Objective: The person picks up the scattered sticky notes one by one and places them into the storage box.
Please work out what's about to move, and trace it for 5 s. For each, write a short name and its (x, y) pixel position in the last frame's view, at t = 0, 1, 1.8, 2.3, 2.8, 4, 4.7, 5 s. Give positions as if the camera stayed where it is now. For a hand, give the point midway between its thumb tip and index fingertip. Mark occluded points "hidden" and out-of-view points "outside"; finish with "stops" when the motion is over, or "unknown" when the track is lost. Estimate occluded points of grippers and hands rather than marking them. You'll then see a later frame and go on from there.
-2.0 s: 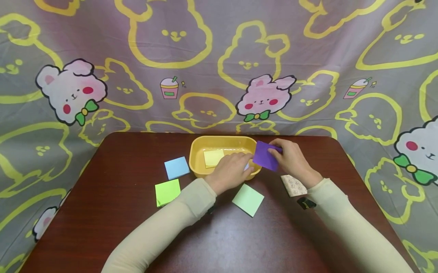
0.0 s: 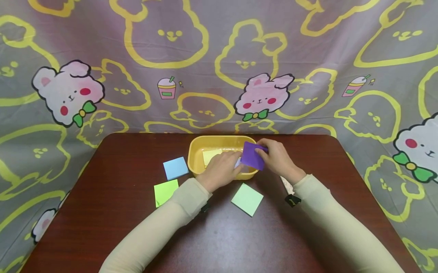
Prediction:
dark purple sticky note pad: (254, 156) (245, 154) (238, 158) (236, 159) (234, 159) stops
left hand: (243, 160) (237, 160) (234, 159) (230, 158) stops
right hand: (255, 147) (246, 147) (239, 150) (237, 151) (235, 152) (232, 154) (231, 150) (230, 150)

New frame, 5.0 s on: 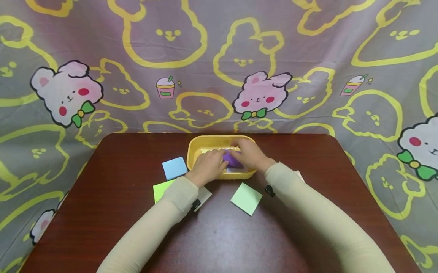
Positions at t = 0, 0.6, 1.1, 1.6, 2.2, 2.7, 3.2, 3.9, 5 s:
left hand: (226, 158) (224, 159) (222, 158) (219, 157) (215, 155) (212, 156) (209, 156) (205, 156) (199, 154)
right hand: (229, 149) (228, 153) (228, 153) (228, 155) (223, 158) (220, 159) (216, 161) (211, 163) (207, 165)

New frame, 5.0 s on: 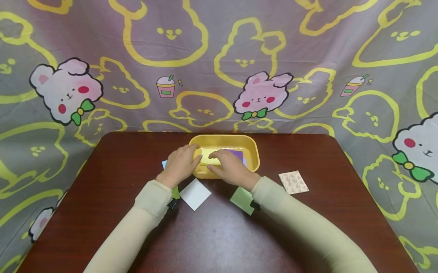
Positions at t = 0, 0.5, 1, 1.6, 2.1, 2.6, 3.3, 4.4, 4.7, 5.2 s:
light blue sticky note pad: (165, 165) (165, 165) (165, 165) (165, 165) (165, 165) (165, 165) (165, 165) (178, 161) stops
left hand: (200, 152) (196, 152) (191, 151) (185, 153) (181, 155) (177, 158) (177, 164) (177, 165) (175, 163) (173, 157)

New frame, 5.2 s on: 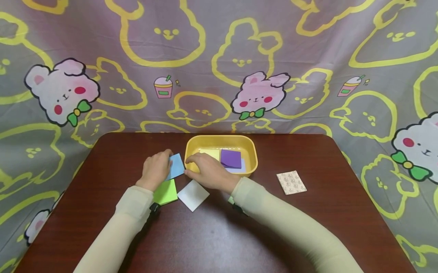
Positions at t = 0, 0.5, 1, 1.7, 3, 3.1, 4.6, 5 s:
light blue sticky note pad: (174, 166) (173, 165) (174, 161) (174, 157) (177, 149) (178, 149) (193, 148) (196, 148)
left hand: (171, 158) (171, 158) (172, 154) (172, 151) (174, 142) (176, 142) (192, 142) (195, 142)
right hand: (185, 167) (184, 166) (183, 164) (182, 161) (187, 160) (189, 159) (200, 155) (204, 155)

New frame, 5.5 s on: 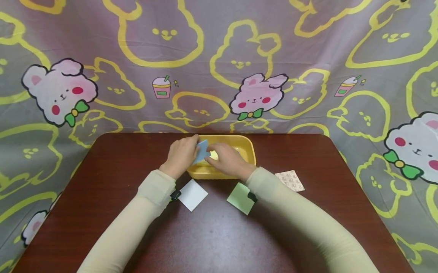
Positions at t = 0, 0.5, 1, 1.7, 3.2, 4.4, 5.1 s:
light blue sticky note pad: (201, 152) (204, 156) (207, 159) (210, 162) (211, 163) (210, 167) (210, 167)
left hand: (199, 146) (202, 151) (202, 153) (204, 154) (208, 161) (211, 157) (212, 155)
right hand: (205, 155) (208, 156) (209, 156) (213, 156) (214, 160) (216, 158) (220, 156)

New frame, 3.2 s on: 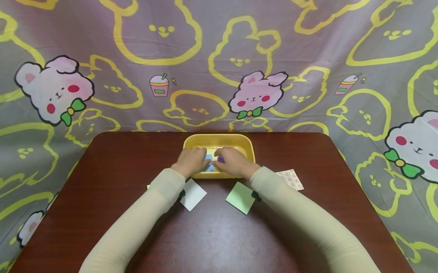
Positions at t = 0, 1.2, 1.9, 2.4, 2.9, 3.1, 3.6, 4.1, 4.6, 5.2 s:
left hand: (207, 161) (209, 157) (211, 154) (213, 155) (216, 157) (217, 159) (221, 160) (226, 163) (232, 166) (239, 170)
right hand: (213, 160) (215, 157) (218, 155) (222, 156) (226, 156) (227, 156) (234, 156) (242, 155) (252, 153) (262, 158)

